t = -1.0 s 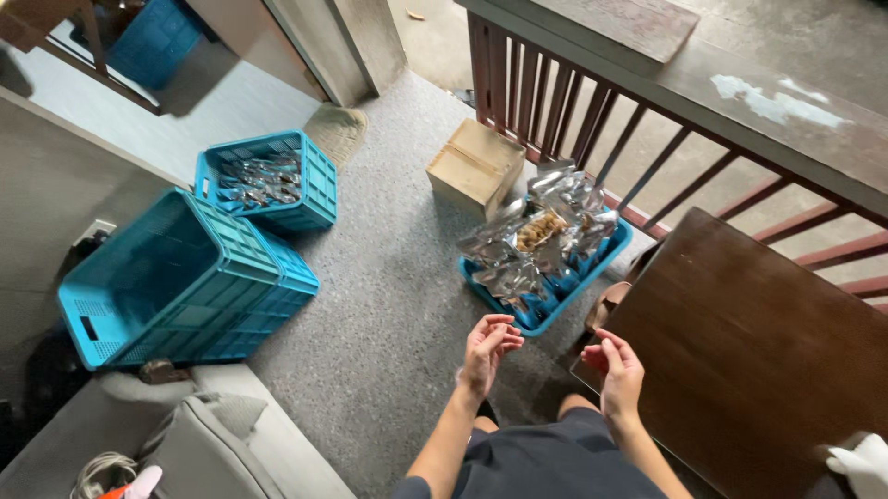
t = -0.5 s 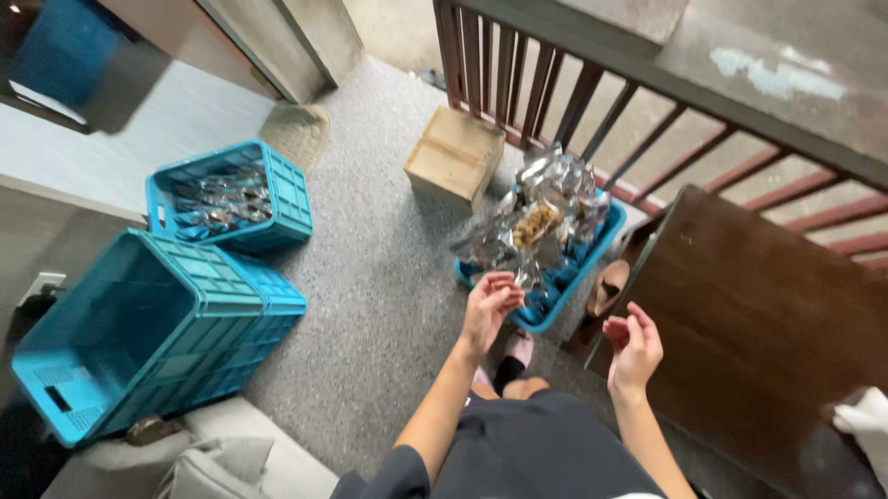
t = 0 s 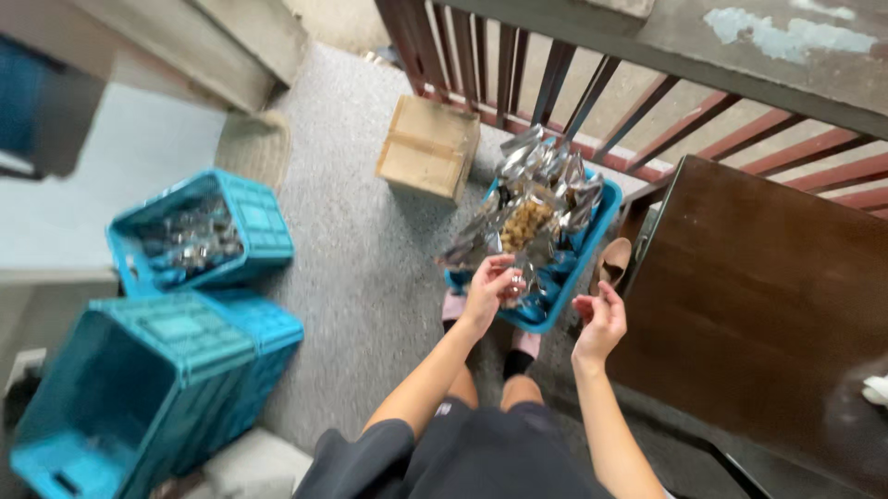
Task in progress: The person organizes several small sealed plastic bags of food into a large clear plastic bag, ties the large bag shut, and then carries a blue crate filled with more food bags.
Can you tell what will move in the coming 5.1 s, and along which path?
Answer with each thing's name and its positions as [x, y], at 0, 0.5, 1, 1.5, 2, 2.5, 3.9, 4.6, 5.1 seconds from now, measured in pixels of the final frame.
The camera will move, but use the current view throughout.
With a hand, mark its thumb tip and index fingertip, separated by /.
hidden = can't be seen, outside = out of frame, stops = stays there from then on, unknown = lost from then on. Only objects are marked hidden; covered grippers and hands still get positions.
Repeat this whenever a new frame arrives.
blue crate heaped with foil snack bags: [534, 236] [534, 236] [541, 238] [533, 265] [531, 291] [718, 345] [792, 335] outside outside
left hand: [509, 274]/[510, 263] [481, 198]/[482, 192] [514, 189]/[513, 192] [490, 228]/[486, 224] [448, 249]/[445, 244] [602, 286]/[598, 272] [719, 264]/[707, 257] [807, 363]/[805, 353] outside
right hand: [597, 298]/[601, 283] [585, 262]/[606, 256] [587, 256]/[613, 255] [595, 272]/[606, 275] [634, 303]/[648, 303] [881, 388]/outside outside outside outside

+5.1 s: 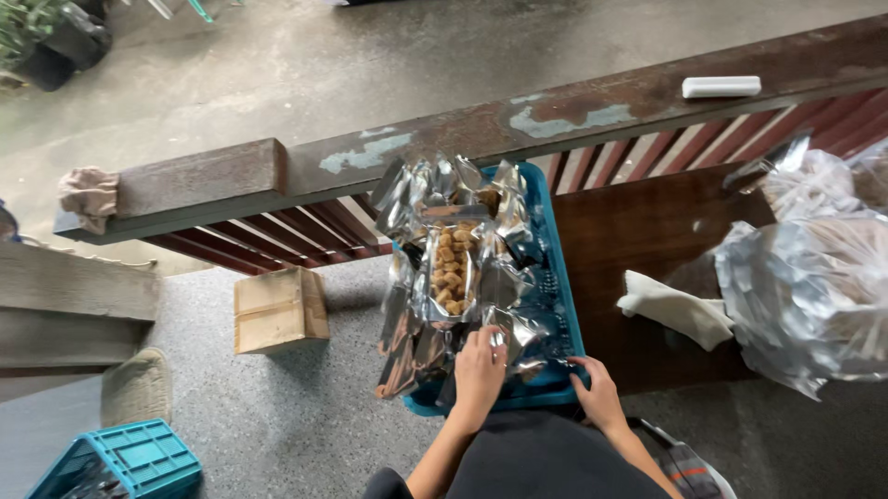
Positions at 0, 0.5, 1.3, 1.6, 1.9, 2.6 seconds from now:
white cloth: [674, 309] [674, 309] [674, 309] [658, 311] [650, 341] [640, 334]
left hand: [503, 345]/[497, 331] [484, 372]/[462, 361] [507, 365]/[506, 365] [507, 372]/[510, 376] [522, 366]/[523, 371] [526, 352]/[524, 354]
right hand: [577, 375]/[574, 359] [662, 337]/[657, 327] [669, 341]/[665, 327] [666, 334]/[668, 327] [676, 334]/[678, 327] [691, 337]/[668, 328]

